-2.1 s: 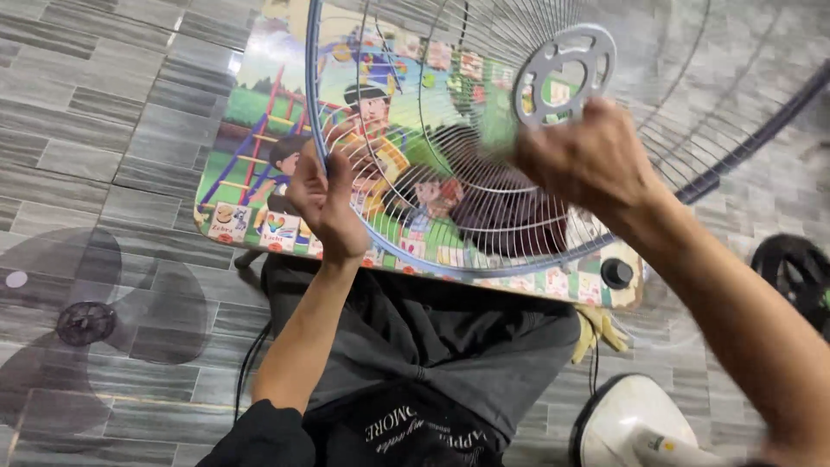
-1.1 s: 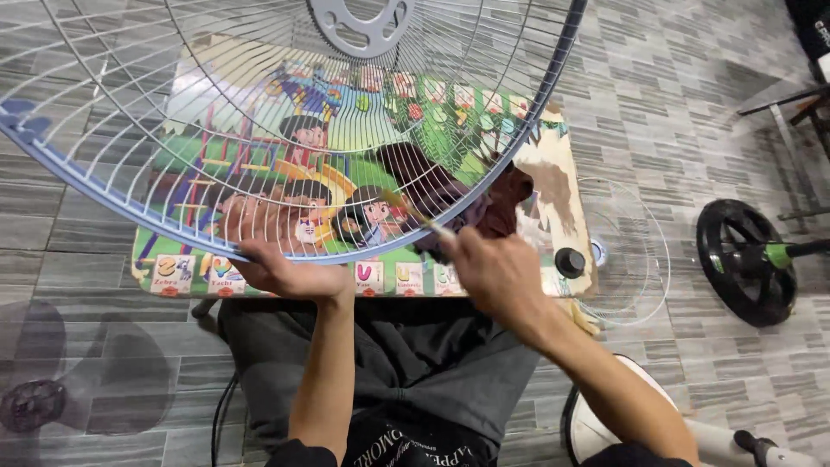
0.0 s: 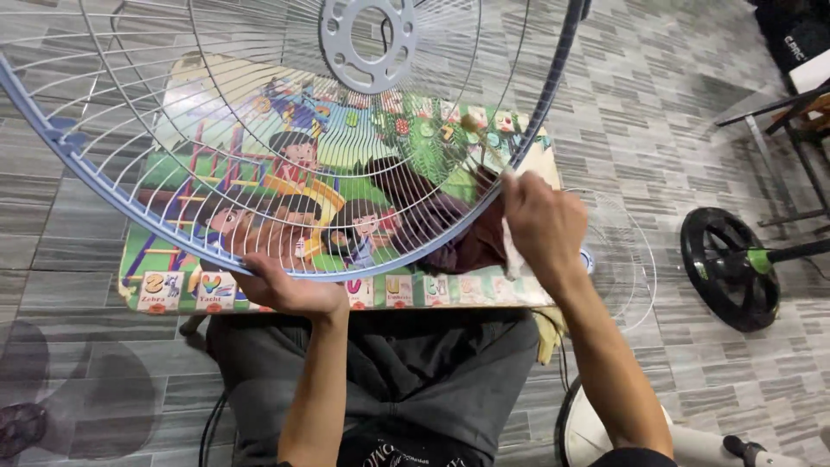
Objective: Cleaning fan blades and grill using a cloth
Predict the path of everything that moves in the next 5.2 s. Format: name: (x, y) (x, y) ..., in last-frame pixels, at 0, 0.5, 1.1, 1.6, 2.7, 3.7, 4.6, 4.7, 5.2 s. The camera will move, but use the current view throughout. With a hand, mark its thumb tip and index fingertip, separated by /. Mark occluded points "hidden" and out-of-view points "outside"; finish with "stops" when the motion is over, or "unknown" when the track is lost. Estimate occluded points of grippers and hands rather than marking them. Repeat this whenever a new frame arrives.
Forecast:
blue-rimmed wire fan grill: (367, 39) (388, 61) (393, 71) (395, 59) (389, 86) (367, 70) (353, 65) (351, 70) (275, 37)
yellow and white toothbrush: (497, 158) (513, 153) (518, 199) (476, 237) (528, 199) (514, 207) (470, 214) (465, 205) (437, 159)
left hand: (246, 261)/(239, 239) (240, 240)/(230, 226) (285, 249)/(258, 244) (281, 248)/(258, 252) (254, 249)/(225, 254) (222, 256)/(177, 243) (205, 266)/(166, 258) (206, 267)/(184, 261) (149, 267)/(98, 252)
right hand: (495, 196)/(510, 201) (509, 182)/(531, 212) (525, 218)/(551, 235) (520, 249)/(531, 257) (567, 200)/(576, 206) (523, 214)/(543, 227) (496, 200)/(514, 211) (533, 156)/(557, 183) (473, 159)/(503, 185)

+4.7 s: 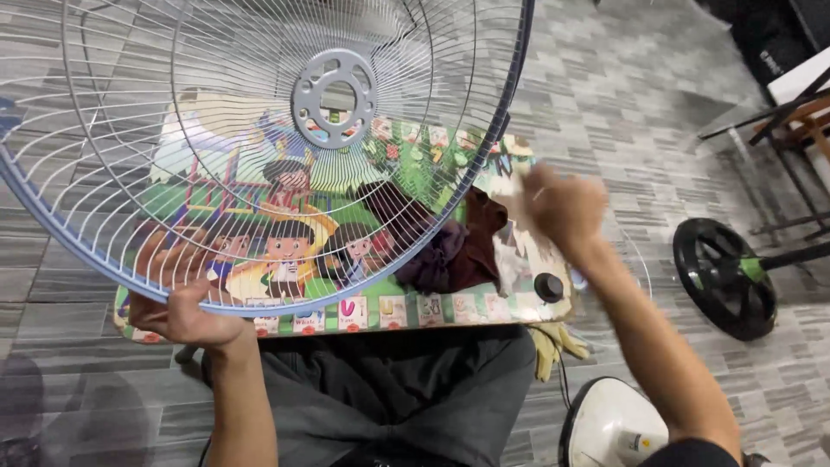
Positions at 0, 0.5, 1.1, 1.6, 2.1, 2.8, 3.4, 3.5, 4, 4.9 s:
blue-rimmed wire fan grill: (333, 100) (261, 73) (90, 71) (228, 93) (248, 112) (290, 122) (317, 152) (306, 130) (302, 112) (395, 106)
yellow and white toothbrush: (449, 222) (420, 179) (542, 134) (376, 220) (443, 122) (469, 95) (506, 122) (497, 143) (419, 154) (244, 179)
dark purple and maroon cloth: (444, 243) (444, 243) (504, 172) (489, 222) stops
left hand: (197, 291)/(176, 286) (142, 293)/(91, 280) (12, 342)/outside (102, 284)/(69, 277) (108, 317)/(62, 274) (114, 302)/(60, 273) (114, 309)/(90, 275) (110, 300)/(74, 288) (150, 273)/(104, 243) (242, 238)/(243, 217)
right hand: (511, 172)/(535, 197) (453, 178)/(484, 201) (522, 181)/(529, 178) (411, 215)/(422, 223) (454, 145)/(476, 162) (493, 111)/(527, 130) (532, 118)/(580, 143) (517, 133)/(559, 160) (471, 152)/(488, 167) (279, 200)/(313, 216)

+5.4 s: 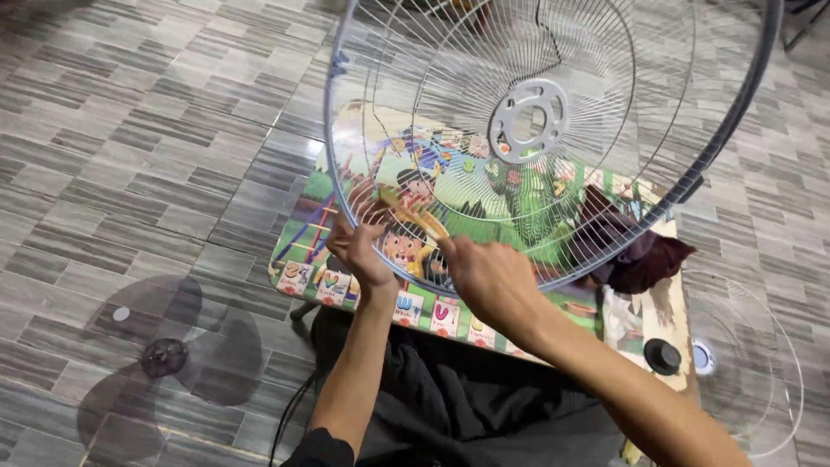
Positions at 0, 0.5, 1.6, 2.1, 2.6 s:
blue-rimmed wire fan grill: (528, 121) (482, 94) (494, 95) stops
yellow and white toothbrush: (425, 224) (474, 262) (438, 290) (487, 278) (470, 280)
left hand: (381, 230)/(362, 208) (344, 228)/(322, 200) (359, 234)/(368, 246) (355, 258)/(348, 255) (359, 256)/(365, 274)
right hand: (445, 243)/(462, 268) (509, 271)/(519, 273) (464, 308)/(473, 326) (493, 299)/(503, 324) (485, 291)/(493, 317)

